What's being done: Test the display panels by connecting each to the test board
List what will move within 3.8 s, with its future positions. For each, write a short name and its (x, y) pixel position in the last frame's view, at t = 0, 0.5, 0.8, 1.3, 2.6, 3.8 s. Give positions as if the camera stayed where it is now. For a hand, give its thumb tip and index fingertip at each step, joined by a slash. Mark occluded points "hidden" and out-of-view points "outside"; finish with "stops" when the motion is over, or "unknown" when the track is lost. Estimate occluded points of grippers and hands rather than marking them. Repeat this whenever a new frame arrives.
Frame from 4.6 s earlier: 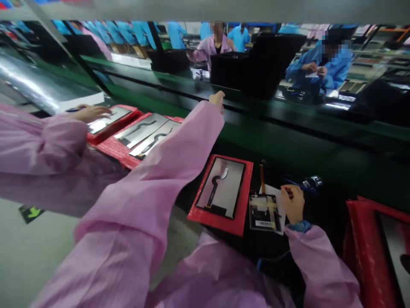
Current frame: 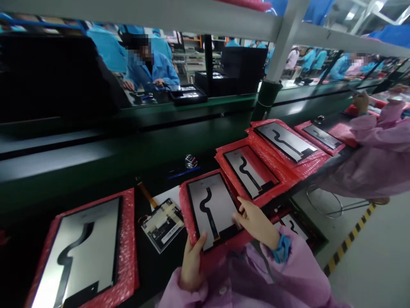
display panel with ribbon cable: (213, 210) (215, 204) (215, 202) (212, 197) (204, 199) (204, 199)
red bubble wrap sleeve: (213, 216) (216, 211) (216, 209) (214, 205) (203, 206) (203, 206)
test board with orange flex cable: (163, 225) (163, 225) (163, 225) (161, 223) (165, 217) (157, 218)
left hand: (207, 231)/(201, 223) (198, 241)/(185, 226) (201, 256)/(194, 236) (176, 238)/(149, 228) (169, 233)/(140, 217) (166, 229)/(160, 214)
right hand: (235, 212)/(235, 197) (234, 212)/(233, 198) (231, 211)/(231, 198) (227, 204)/(228, 192) (181, 197)/(162, 191) (209, 192)/(207, 182)

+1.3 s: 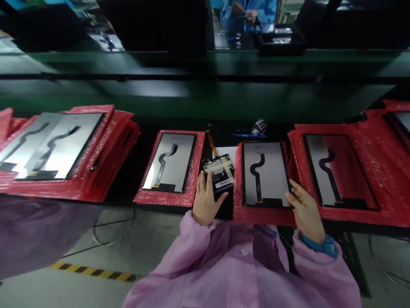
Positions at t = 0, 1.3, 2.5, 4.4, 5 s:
blue pen: (249, 135) (249, 135) (249, 135) hidden (284, 200)
left hand: (226, 190)/(210, 171) (220, 183)/(206, 159) (224, 180)/(223, 166) (263, 215)/(260, 208) (243, 210)/(247, 206)
right hand: (285, 192)/(287, 180) (239, 159)/(225, 146) (273, 170)/(272, 159) unknown

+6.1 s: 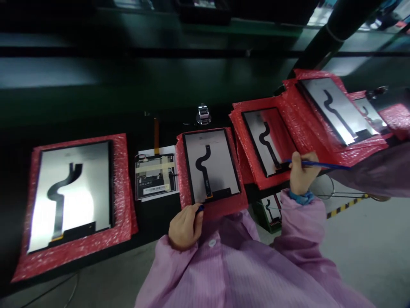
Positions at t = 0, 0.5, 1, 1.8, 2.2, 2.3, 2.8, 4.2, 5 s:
blue pen: (320, 165) (312, 164) (247, 200) (210, 189) (213, 167) (213, 162) (216, 141) stops
left hand: (199, 212)/(203, 207) (199, 212)/(203, 206) (217, 217)/(225, 209) (197, 212)/(194, 185) (161, 144)/(149, 133) (159, 144)/(147, 128) (150, 135)/(133, 121) (175, 158)/(178, 163) (179, 162)/(180, 166)
right hand: (297, 153)/(299, 162) (291, 154)/(294, 164) (241, 191)/(235, 204) (191, 193)/(187, 201) (212, 141)/(216, 131) (202, 152)/(204, 134) (197, 174)/(197, 146) (182, 163)/(188, 170) (184, 164)/(187, 170)

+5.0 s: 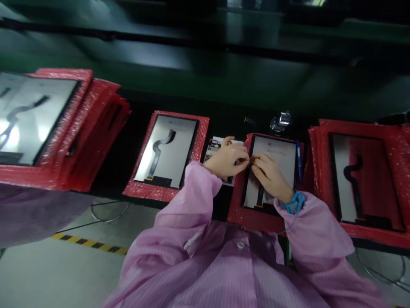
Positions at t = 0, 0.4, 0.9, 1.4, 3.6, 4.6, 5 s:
left hand: (247, 163)/(245, 167) (252, 166)/(248, 166) (255, 170)/(251, 167) (256, 171)/(249, 167) (258, 161)/(254, 155) (126, 131)/(179, 144) (227, 179)/(230, 170)
right hand: (252, 167)/(251, 173) (255, 168)/(249, 168) (256, 170)/(250, 165) (254, 170)/(249, 167) (257, 169)/(254, 161) (286, 204)/(285, 196) (285, 210)/(290, 197)

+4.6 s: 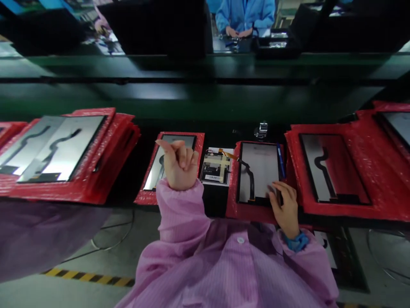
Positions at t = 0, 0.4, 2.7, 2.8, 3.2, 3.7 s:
display panel with ribbon cable: (259, 174) (259, 174) (224, 156) (224, 156) (221, 156) (219, 158)
left hand: (146, 142)/(181, 147) (222, 179)/(224, 172) (202, 158)/(212, 157) unknown
right hand: (272, 192)/(271, 186) (273, 199)/(275, 187) (234, 178)/(242, 157) (236, 180)/(249, 155) (211, 177)/(211, 134) (211, 165)/(207, 157)

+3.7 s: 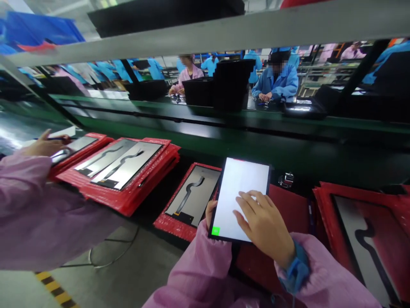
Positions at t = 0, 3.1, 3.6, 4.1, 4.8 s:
display panel with ribbon cable: (241, 200) hidden (247, 199) (251, 211) (281, 236)

